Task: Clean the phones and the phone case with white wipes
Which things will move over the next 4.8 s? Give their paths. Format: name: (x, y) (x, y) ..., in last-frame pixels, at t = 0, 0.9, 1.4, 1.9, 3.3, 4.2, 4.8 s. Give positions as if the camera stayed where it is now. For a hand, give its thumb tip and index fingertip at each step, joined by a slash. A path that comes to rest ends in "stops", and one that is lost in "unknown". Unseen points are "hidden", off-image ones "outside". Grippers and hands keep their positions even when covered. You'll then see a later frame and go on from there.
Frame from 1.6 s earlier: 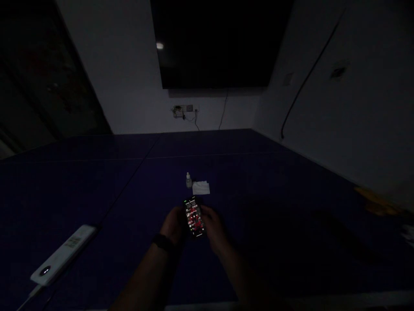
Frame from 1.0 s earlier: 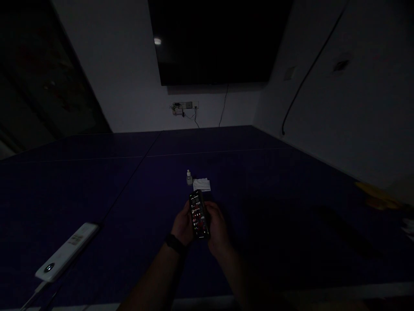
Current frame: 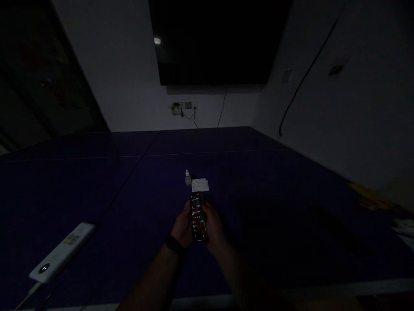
blue smartphone: (198, 218) (196, 217) (196, 217) (194, 227) (198, 225) (194, 230) (194, 236)
patterned phone case: (199, 219) (196, 217) (194, 217) (194, 227) (196, 225) (193, 230) (194, 236)
left hand: (192, 202)/(196, 203) (187, 201)/(190, 199) (186, 205)/(194, 203) (192, 219)/(191, 210) (187, 231)/(193, 220) (189, 225)/(196, 220) (188, 232)/(190, 239)
right hand: (201, 205)/(197, 202) (200, 214)/(200, 207) (190, 225)/(196, 207) (196, 218)/(191, 225) (195, 220)/(199, 216) (197, 227)/(193, 219) (196, 234)/(190, 236)

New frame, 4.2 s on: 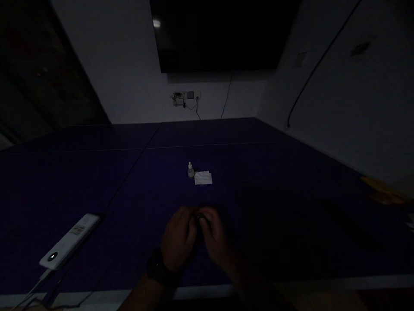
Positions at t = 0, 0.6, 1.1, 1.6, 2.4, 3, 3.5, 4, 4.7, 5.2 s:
blue smartphone: (199, 223) (198, 229) (199, 232) (200, 238) (202, 240) (202, 242) (200, 239) (205, 238) (198, 231) (196, 232)
patterned phone case: (197, 223) (198, 229) (198, 232) (199, 238) (200, 240) (201, 243) (196, 240) (200, 238) (194, 232) (194, 232)
left hand: (193, 218)/(201, 213) (193, 225)/(194, 232) (194, 227)/(196, 237) (197, 232)/(196, 245) (201, 239)/(200, 247) (197, 235)/(197, 244) (195, 222)/(194, 232) (204, 215)/(201, 231) (200, 211)/(201, 223) (203, 212)/(202, 228)
right hand: (202, 220)/(197, 212) (200, 226)/(194, 229) (200, 230)/(196, 236) (203, 236)/(194, 225) (208, 239)/(200, 240) (205, 229)/(197, 235) (189, 250)/(199, 218) (193, 248)/(202, 220) (188, 250)/(198, 216) (202, 231)/(196, 215)

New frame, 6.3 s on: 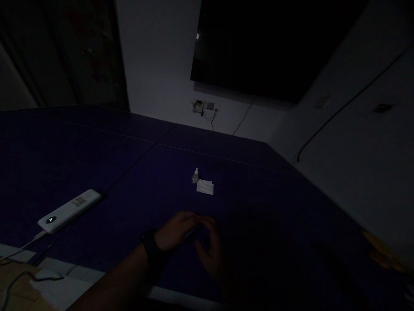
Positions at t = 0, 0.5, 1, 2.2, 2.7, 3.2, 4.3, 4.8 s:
blue smartphone: (193, 234) (187, 233) (190, 239) (193, 244) (200, 245) (202, 245) (188, 261) (185, 260)
patterned phone case: (191, 232) (184, 232) (187, 235) (189, 238) (194, 244) (193, 244) (181, 257) (180, 256)
left hand: (202, 217)/(198, 230) (197, 217)/(192, 228) (201, 217)/(196, 228) (199, 219)/(200, 222) (198, 235)/(198, 228) (202, 232)/(200, 228) (183, 231)/(186, 234) (182, 230)/(185, 232)
right hand: (196, 242)/(198, 221) (198, 240)/(199, 224) (180, 243)/(197, 223) (183, 248)/(199, 227) (188, 260)/(200, 228) (187, 262)/(201, 226) (174, 276)/(190, 235) (168, 279)/(184, 240)

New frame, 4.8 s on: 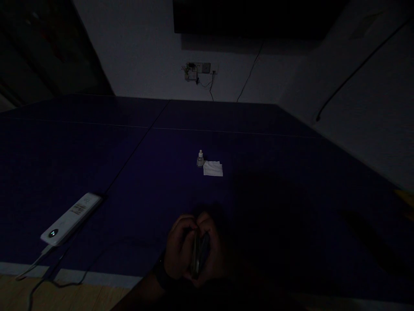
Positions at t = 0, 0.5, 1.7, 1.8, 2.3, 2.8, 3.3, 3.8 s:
blue smartphone: (202, 251) (205, 246) (225, 236) (226, 230) (217, 209) stops
patterned phone case: (195, 251) (197, 247) (184, 236) (184, 229) (187, 207) stops
left hand: (193, 230)/(197, 230) (197, 227)/(200, 227) (186, 202)/(186, 208) (186, 194)/(184, 201) (191, 186)/(187, 182) (189, 186)/(185, 186) (188, 185)/(184, 185) (166, 186)/(163, 178)
right hand: (187, 278)/(197, 238) (185, 279)/(200, 234) (227, 211)/(214, 205) (227, 197)/(213, 197) (218, 184)/(211, 186) (211, 187)/(209, 191) (212, 186)/(209, 189) (234, 190)/(233, 181)

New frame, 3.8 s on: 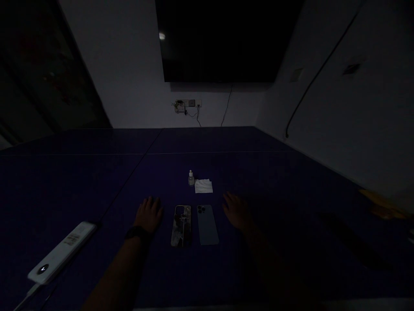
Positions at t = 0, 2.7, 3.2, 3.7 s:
white dropper cap of the small bottle: (191, 174) hidden (190, 169) (200, 153)
right hand: (225, 204)/(223, 196) (209, 178)/(206, 175) (206, 179)/(204, 175) (210, 176)/(207, 174)

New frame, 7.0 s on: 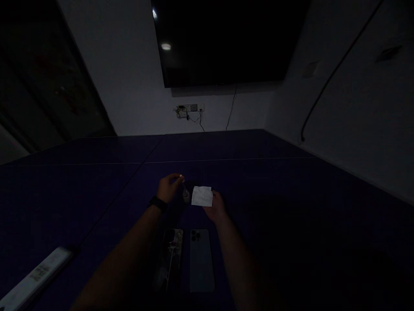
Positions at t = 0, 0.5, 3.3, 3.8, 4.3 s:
patterned phone case: (170, 259) (170, 259) (181, 240) (185, 232) (185, 232)
white wipe: (202, 196) (202, 197) hidden (227, 217) (216, 210)
white dropper cap of the small bottle: (182, 178) (185, 189) stops
left hand: (183, 177)/(184, 180) (187, 189)/(185, 184) (202, 266)/(181, 229) (196, 256)/(180, 219) (173, 266)/(178, 209)

